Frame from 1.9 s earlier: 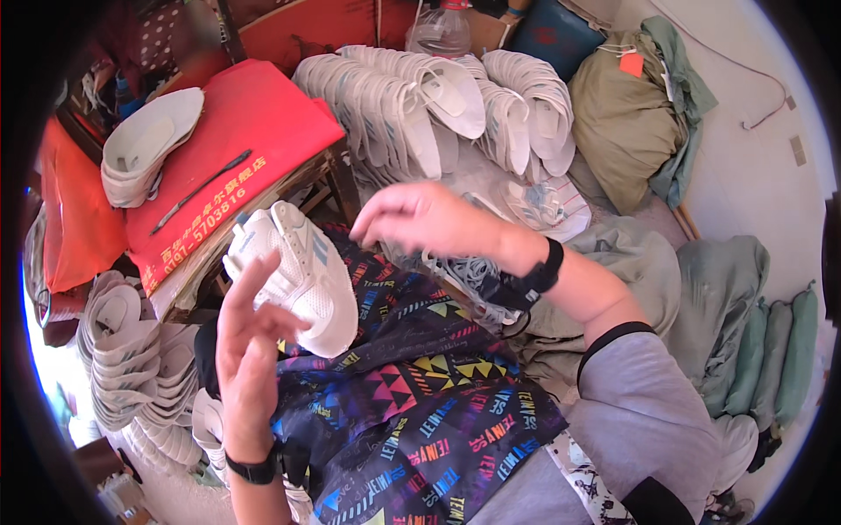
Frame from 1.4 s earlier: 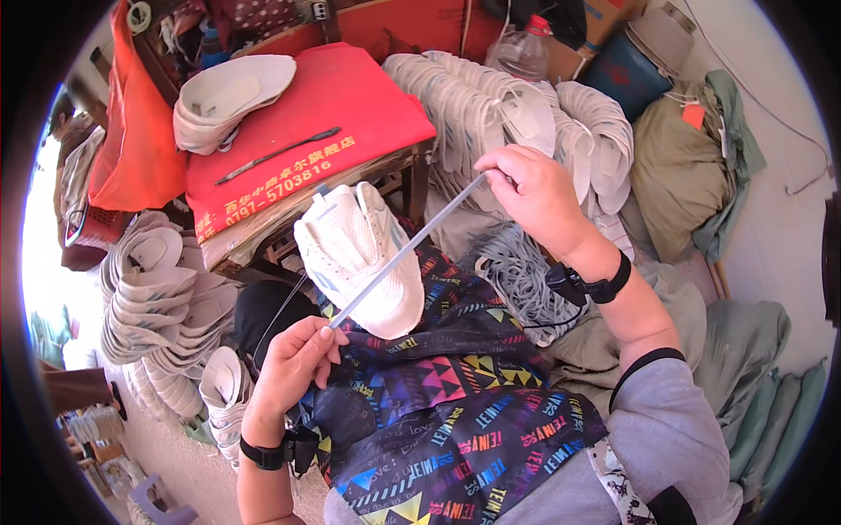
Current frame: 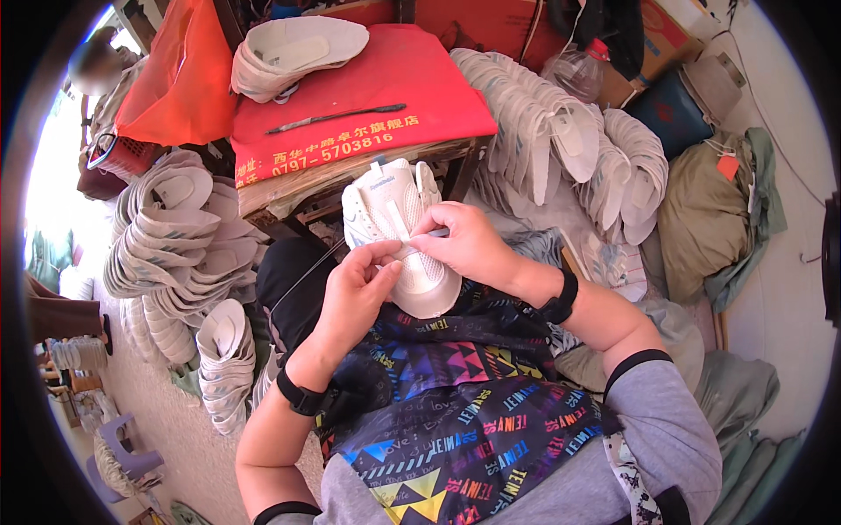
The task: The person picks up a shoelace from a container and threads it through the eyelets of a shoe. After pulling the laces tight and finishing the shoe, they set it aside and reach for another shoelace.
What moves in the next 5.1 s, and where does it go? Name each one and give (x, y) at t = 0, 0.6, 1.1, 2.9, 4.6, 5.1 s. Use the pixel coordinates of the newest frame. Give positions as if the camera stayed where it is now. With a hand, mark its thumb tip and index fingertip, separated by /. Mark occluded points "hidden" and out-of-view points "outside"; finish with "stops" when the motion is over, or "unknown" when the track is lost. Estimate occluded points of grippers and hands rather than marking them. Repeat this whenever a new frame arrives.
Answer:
light blue shoelace: (406, 245) (401, 238) (412, 234) (380, 270) (405, 248) (411, 246)
left hand: (397, 266)/(396, 251) (393, 255)/(389, 233) (384, 260)/(385, 246) (231, 313)/(229, 296) (374, 259)/(378, 238) (370, 273)/(375, 246)
right hand: (421, 243)/(422, 239) (422, 235)/(418, 224) (425, 232)/(425, 223) (581, 212)/(578, 216) (446, 241)/(445, 234) (443, 238)/(419, 218)

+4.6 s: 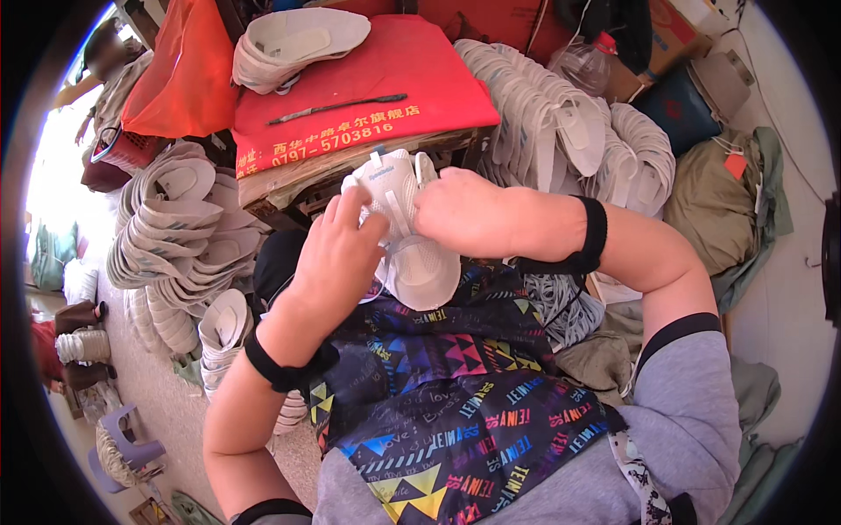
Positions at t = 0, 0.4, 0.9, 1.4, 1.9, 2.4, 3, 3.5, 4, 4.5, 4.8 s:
light blue shoelace: (405, 241) (410, 239) (407, 237) (397, 243) (429, 230) (404, 236) (407, 232) (401, 231) (387, 226) (385, 223) (405, 163)
left hand: (374, 252)/(377, 231) (369, 266)/(374, 239) (373, 251)/(372, 234) (378, 242)/(372, 240) (415, 224)/(416, 220) (362, 172)/(374, 180) (397, 196)/(401, 194) (376, 185)/(385, 185) (378, 194)/(379, 196) (344, 186)/(362, 185) (361, 179)/(393, 182)
right hand: (447, 235)/(445, 227) (443, 232)/(419, 211) (439, 231)/(418, 208) (437, 239)/(424, 213) (442, 239)/(435, 213) (415, 217)/(419, 211) (423, 224)/(427, 222) (406, 168)/(402, 177) (390, 202)/(388, 195) (395, 189)/(393, 188) unknown

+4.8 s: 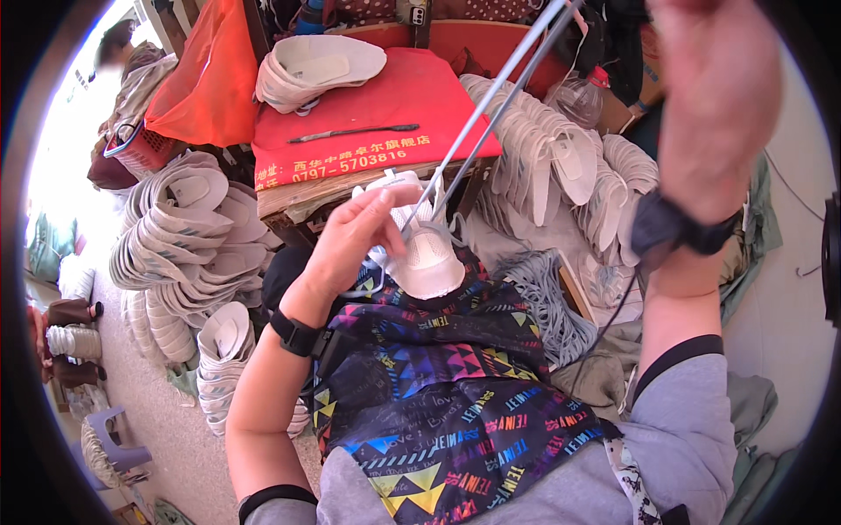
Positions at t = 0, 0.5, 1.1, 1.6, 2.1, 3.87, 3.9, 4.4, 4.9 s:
light blue shoelace: (440, 177) (393, 169) (392, 244) (390, 246) (398, 246) (377, 159) (384, 156) (417, 240) (414, 253)
left hand: (383, 196)/(409, 201) (333, 131)/(376, 180) (371, 284)/(361, 279) (323, 262)/(333, 267) (326, 247)/(337, 261) (113, 48)/(136, 54) (104, 46)/(146, 35) (129, 279)/(124, 279) (130, 348)/(141, 353)

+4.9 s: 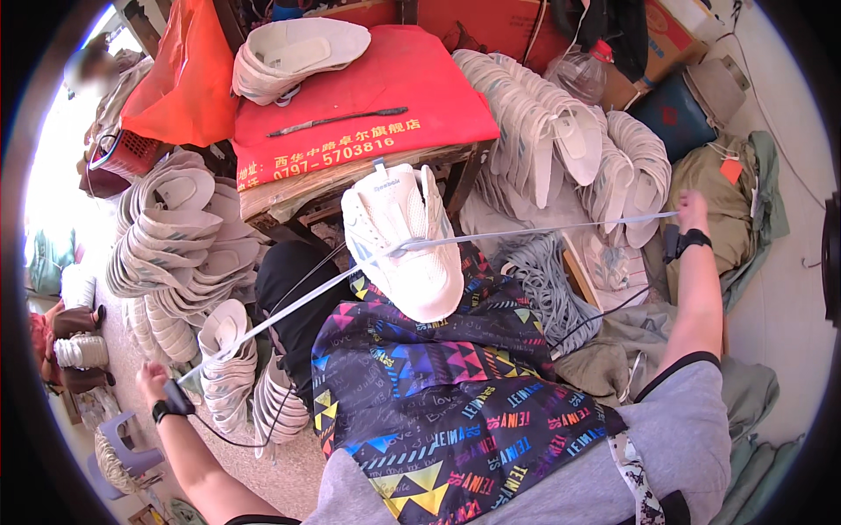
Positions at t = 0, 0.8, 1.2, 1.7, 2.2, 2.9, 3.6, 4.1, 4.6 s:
left hand: (133, 358)/(144, 362) (377, 257)/(370, 267) (374, 247)/(380, 270) (359, 252)/(340, 231) (369, 259)/(371, 239) (383, 235)/(374, 237) (387, 210)/(385, 216) (381, 218)/(392, 213) (378, 207)/(363, 188)
right hand: (660, 181)/(660, 182) (442, 230)/(444, 230) (443, 225)/(450, 228) (441, 236)/(446, 232) (450, 232)/(428, 213) (444, 243)/(434, 220) (428, 236)/(429, 228) (418, 213)/(414, 217) (390, 209)/(388, 205)

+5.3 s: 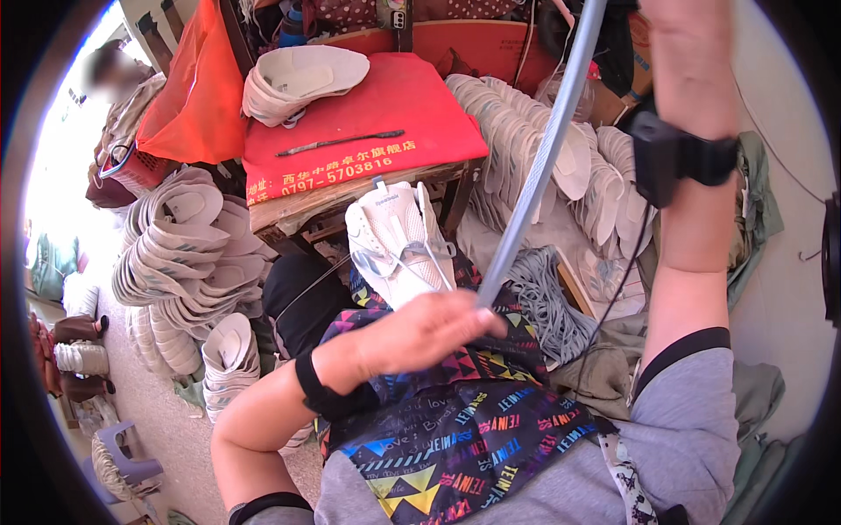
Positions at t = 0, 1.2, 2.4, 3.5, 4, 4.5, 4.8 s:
light blue shoelace: (506, 249) (387, 245) (341, 198) (412, 242) (403, 248) stops
left hand: (488, 317)/(494, 334) (350, 266)/(341, 268) (229, 65)/(262, 122) (137, 351)/(142, 344) (318, 248)/(332, 235) (367, 254)/(368, 261) (364, 262)/(360, 265)

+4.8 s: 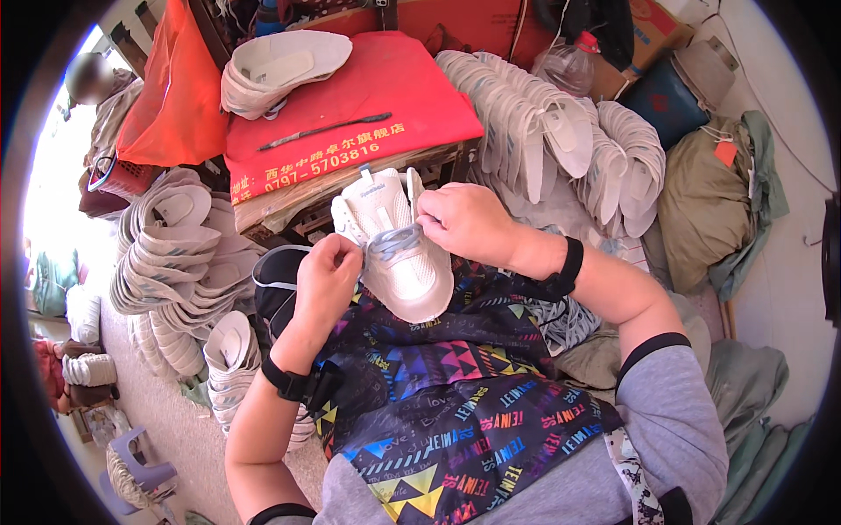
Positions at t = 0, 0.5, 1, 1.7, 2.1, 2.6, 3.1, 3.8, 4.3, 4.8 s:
light blue shoelace: (394, 240) (393, 243) (392, 242) (385, 240) (389, 241) (397, 185) (393, 173) (374, 216) (351, 202) (387, 225)
left hand: (354, 255)/(350, 258) (348, 247)/(351, 231) (354, 254)/(347, 245) (247, 75)/(300, 73) (310, 210)/(321, 214) (345, 231)/(340, 229) (385, 174)/(399, 182) (347, 177)/(362, 179) (312, 163)/(329, 154) (199, 248)/(208, 241)
right hand: (424, 222)/(429, 216) (420, 215)/(406, 203) (425, 224)/(419, 213) (352, 100)/(338, 102) (367, 126)/(357, 149) unknown

